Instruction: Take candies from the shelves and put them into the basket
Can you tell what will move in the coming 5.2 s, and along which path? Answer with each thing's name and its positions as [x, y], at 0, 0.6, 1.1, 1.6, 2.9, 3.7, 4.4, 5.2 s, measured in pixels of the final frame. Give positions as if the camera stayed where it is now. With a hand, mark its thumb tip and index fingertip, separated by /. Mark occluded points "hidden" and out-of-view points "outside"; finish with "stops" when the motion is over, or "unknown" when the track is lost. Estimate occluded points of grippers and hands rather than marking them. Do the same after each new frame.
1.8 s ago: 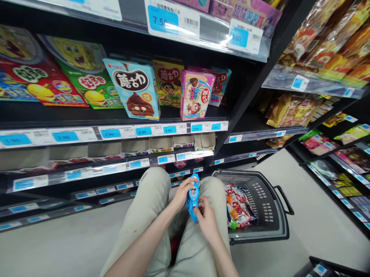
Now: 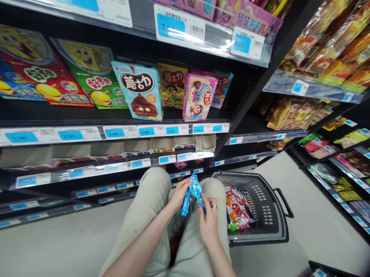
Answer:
blue watch-shaped candy: [198, 193] [204, 203] [239, 214] [229, 219] hidden hidden hidden hidden
blue watch-shaped candy: [186, 201] [190, 201] [195, 197] [197, 197] [189, 195] [189, 192] [185, 193] [182, 191]
left hand: [194, 180]/[195, 184] [199, 184]/[202, 188] [199, 188]/[192, 174] [204, 192]/[200, 181] [193, 180]/[194, 180] [190, 177]/[193, 177] [190, 177]/[189, 180] [188, 177]/[190, 177]
right hand: [202, 206]/[201, 193] [211, 204]/[198, 213] [238, 214]/[238, 219] [234, 211]/[232, 210] [200, 203]/[199, 205] [209, 201]/[206, 209] [209, 201]/[205, 202] [211, 205]/[209, 201]

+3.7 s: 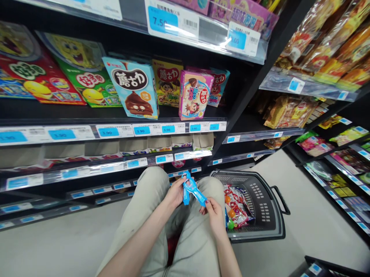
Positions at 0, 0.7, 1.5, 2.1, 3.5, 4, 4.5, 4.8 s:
blue watch-shaped candy: [196, 192] [195, 190] [194, 189] [193, 192] [196, 191] [189, 194] [240, 207] [227, 217]
blue watch-shaped candy: [186, 191] [182, 192] [179, 190] [178, 188] [179, 188] [180, 189] [184, 192] [188, 190]
left hand: [188, 176]/[190, 176] [187, 176]/[186, 179] [185, 176]/[187, 176] [185, 176]/[184, 176] [187, 177]/[185, 175] [187, 179]/[186, 172] [194, 182]/[193, 182] [192, 178]/[193, 183]
right hand: [206, 200]/[203, 208] [206, 199]/[203, 200] [208, 203]/[207, 199] [202, 202]/[199, 200] [206, 199]/[201, 197] [192, 209]/[192, 197] [240, 211]/[241, 211] [229, 226]/[229, 222]

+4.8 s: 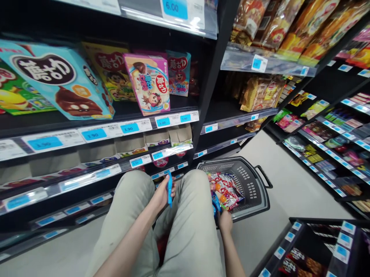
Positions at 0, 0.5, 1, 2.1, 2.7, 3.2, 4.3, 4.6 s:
blue watch-shaped candy: [169, 189] [180, 187] [178, 187] [177, 187] [178, 185] [178, 185] [179, 183] [181, 187]
left hand: [171, 175]/[174, 180] [181, 184]/[180, 180] [180, 187]/[179, 183] [179, 184]/[179, 182] [181, 191]/[178, 183] [181, 191]/[178, 184] [181, 188]/[180, 179] [183, 191]/[178, 173]
right hand: [219, 212]/[219, 207] [205, 191]/[202, 188] [178, 198]/[178, 194] [176, 202]/[177, 195] [177, 200]/[177, 194] [177, 200]/[177, 195] [178, 197]/[179, 192] [180, 197]/[176, 196]

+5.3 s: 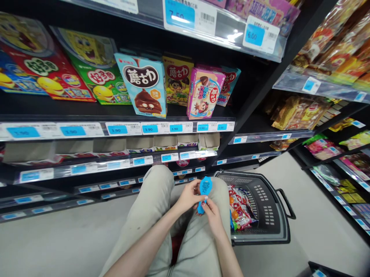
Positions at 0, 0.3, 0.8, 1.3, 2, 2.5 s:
left hand: [209, 197]/[205, 187] [205, 191]/[202, 190] [202, 185]/[200, 187] [202, 185]/[199, 186] [206, 192]/[201, 188] [207, 201]/[204, 188]

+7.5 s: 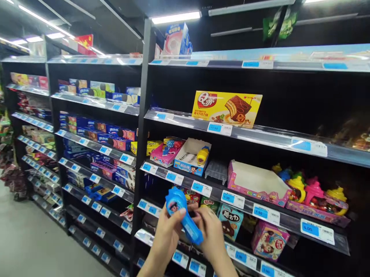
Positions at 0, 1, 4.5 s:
blue watch-shaped candy: [191, 229] outside outside
blue watch-shaped candy: [177, 205] outside outside
left hand: [188, 208]/[183, 201] outside outside
right hand: [199, 214]/[192, 216] outside outside

